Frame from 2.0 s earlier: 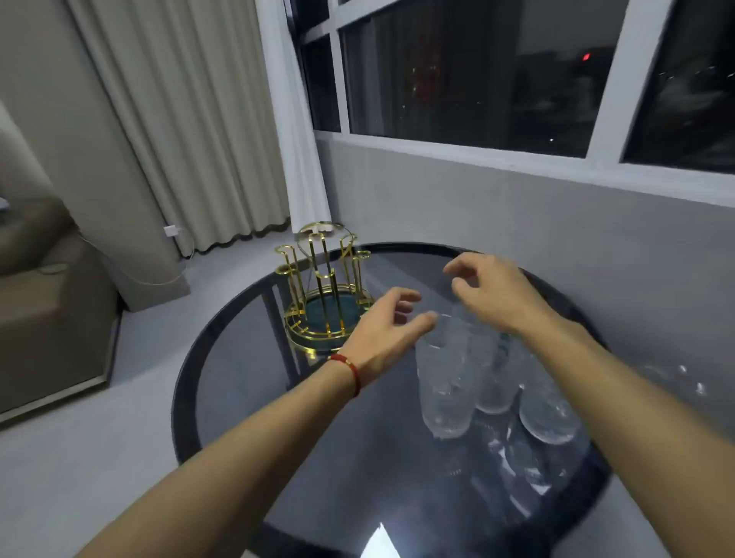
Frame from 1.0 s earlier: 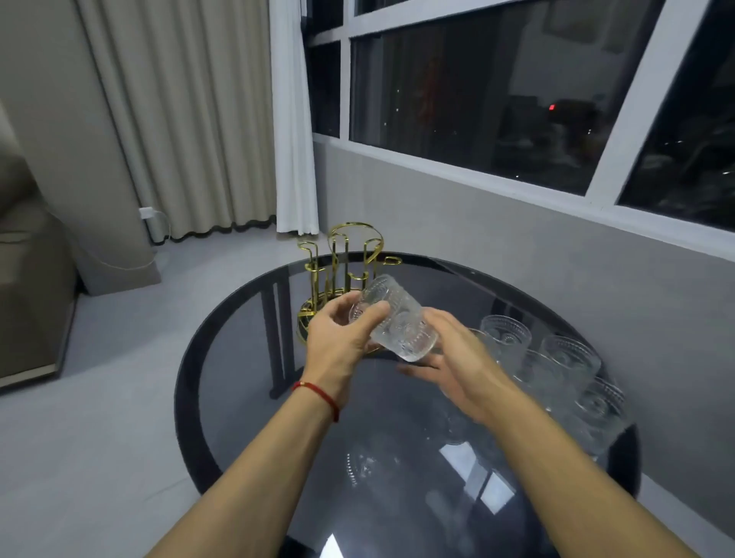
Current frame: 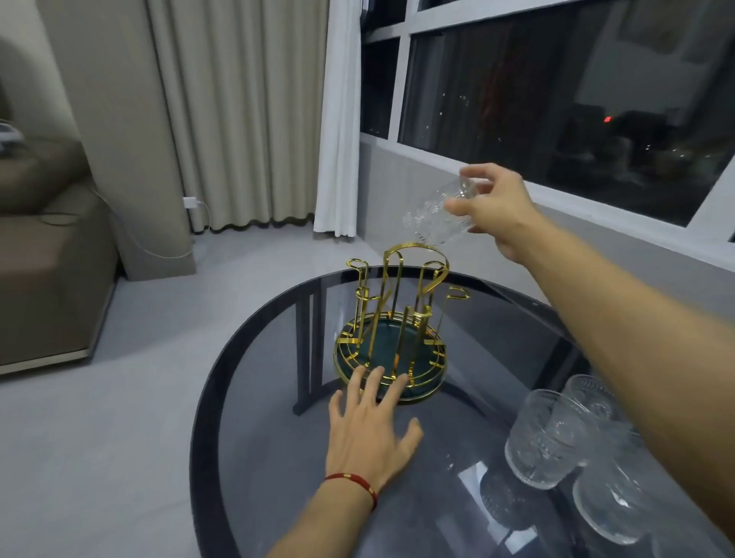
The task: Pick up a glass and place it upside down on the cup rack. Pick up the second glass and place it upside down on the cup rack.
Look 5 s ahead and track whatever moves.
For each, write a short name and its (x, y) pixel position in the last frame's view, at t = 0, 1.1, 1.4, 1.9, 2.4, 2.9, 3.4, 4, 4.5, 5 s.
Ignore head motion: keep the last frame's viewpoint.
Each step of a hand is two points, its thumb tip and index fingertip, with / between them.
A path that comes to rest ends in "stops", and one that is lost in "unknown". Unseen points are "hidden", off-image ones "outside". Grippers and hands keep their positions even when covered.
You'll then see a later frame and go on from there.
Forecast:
clear patterned drinking glass: (440, 214) (392, 278) stops
clear patterned drinking glass: (543, 439) (543, 439) (543, 439) (543, 439) (530, 445) (490, 408) (537, 279) (453, 262) (432, 286) (433, 288)
left hand: (416, 417)/(403, 371) (416, 419)/(405, 366) (415, 421)/(404, 368) (576, 473)/(521, 375) (568, 476)/(509, 391) (516, 414)/(453, 373) (434, 405)/(411, 383) (431, 414)/(405, 383) (430, 421)/(406, 391) (427, 418)/(406, 383)
right hand: (445, 203)/(461, 171) (405, 231)/(395, 231) (497, 277)/(484, 274) (707, 514)/(706, 498) (612, 548)/(594, 527) (540, 417)/(502, 400) (572, 267)/(589, 255) (454, 244)/(457, 221) (439, 287)/(418, 259) (490, 294)/(475, 273)

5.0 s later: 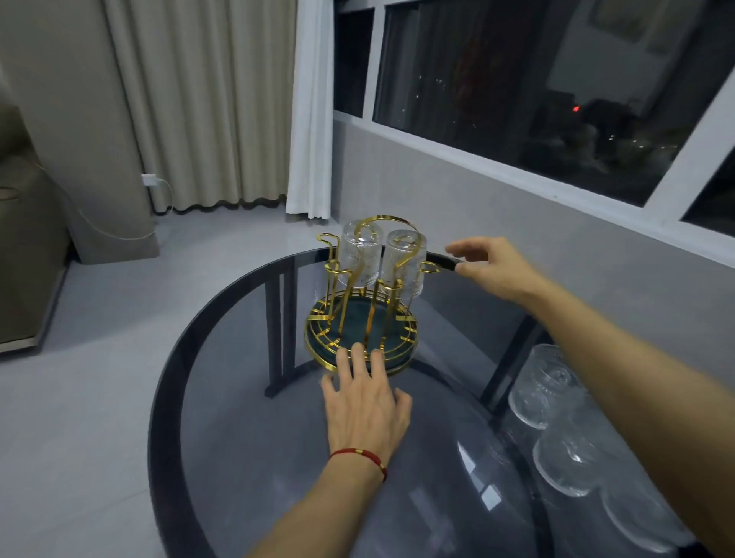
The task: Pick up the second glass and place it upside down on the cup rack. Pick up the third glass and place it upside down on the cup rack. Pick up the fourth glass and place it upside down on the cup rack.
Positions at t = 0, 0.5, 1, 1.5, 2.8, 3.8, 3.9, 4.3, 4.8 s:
clear patterned drinking glass: (643, 506) (643, 506) (668, 496) (679, 528) (335, 190) (320, 262) (324, 262) stops
left hand: (396, 390)/(376, 358) (463, 441)/(457, 395) (521, 469)/(526, 435) (636, 518)/(595, 433) (394, 405)/(381, 353) (380, 400)/(380, 354) (380, 400)/(380, 355) (383, 399)/(375, 353) (485, 436)/(488, 381)
right hand: (458, 268)/(444, 247) (566, 477)/(538, 462) (624, 507)/(715, 485) outside/(696, 493) (330, 168)/(344, 126) (314, 245)/(318, 213) (318, 235)/(323, 215) (406, 383)/(390, 344) (572, 468)/(615, 436)

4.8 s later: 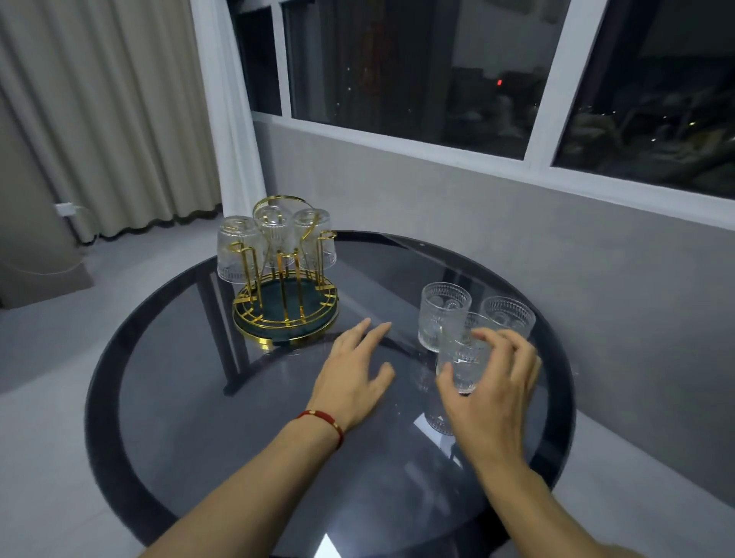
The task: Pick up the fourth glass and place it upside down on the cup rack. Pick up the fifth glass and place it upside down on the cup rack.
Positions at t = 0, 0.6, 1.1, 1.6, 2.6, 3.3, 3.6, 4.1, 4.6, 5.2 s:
clear patterned drinking glass: (465, 351) (446, 352) (373, 327) (372, 253) (326, 261) stops
clear patterned drinking glass: (506, 322) (506, 322) (506, 322) (506, 322) (506, 322) (506, 322) (506, 322) (519, 330) (395, 341) (295, 259)
left hand: (387, 362)/(386, 319) (437, 378)/(404, 330) (388, 317)/(347, 293) (320, 347)/(302, 309) (314, 355)/(297, 318) (355, 352)/(355, 315) (382, 358)/(379, 313) (404, 356)/(394, 319) (407, 335)/(367, 288) (297, 342)/(304, 336)
right hand: (450, 367)/(476, 335) (423, 376)/(469, 352) (399, 334)/(395, 319) (382, 247)/(402, 220) (310, 253)/(322, 216) (468, 342)/(456, 318) (496, 355)/(545, 326) (490, 342)/(537, 315) (404, 353)/(419, 307) (307, 245)/(326, 218)

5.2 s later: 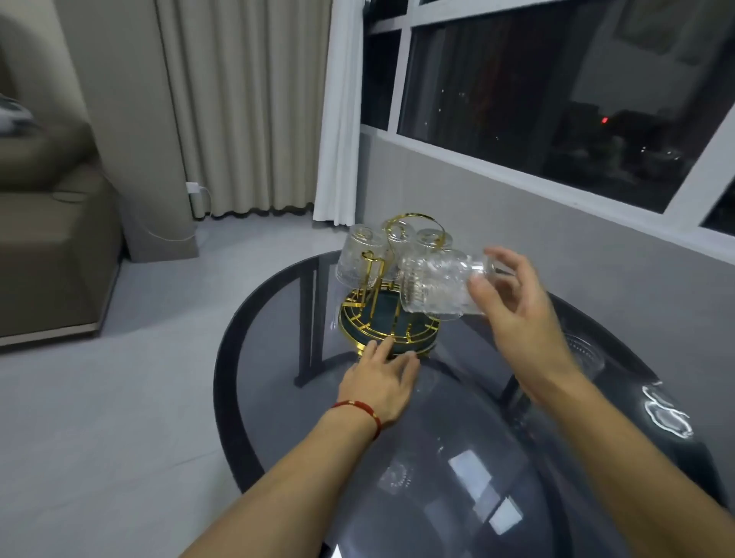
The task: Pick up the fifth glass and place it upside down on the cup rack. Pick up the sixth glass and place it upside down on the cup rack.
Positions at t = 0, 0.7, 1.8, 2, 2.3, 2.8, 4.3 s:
clear patterned drinking glass: (446, 283) (375, 265) (370, 281) stops
clear patterned drinking glass: (581, 358) (581, 358) (581, 358) (581, 358) (569, 372) (517, 384) (406, 298)
left hand: (408, 361)/(409, 355) (415, 374)/(399, 341) (427, 384)/(423, 363) (442, 386)/(445, 368) (465, 390)/(472, 370) (534, 383)/(482, 327) (405, 385)/(394, 347)
right hand: (469, 273)/(482, 248) (367, 249)/(383, 216) (510, 359)/(512, 333) (564, 409)/(620, 380) (533, 385)/(598, 375) (482, 412)/(513, 375) (403, 276)/(414, 261)

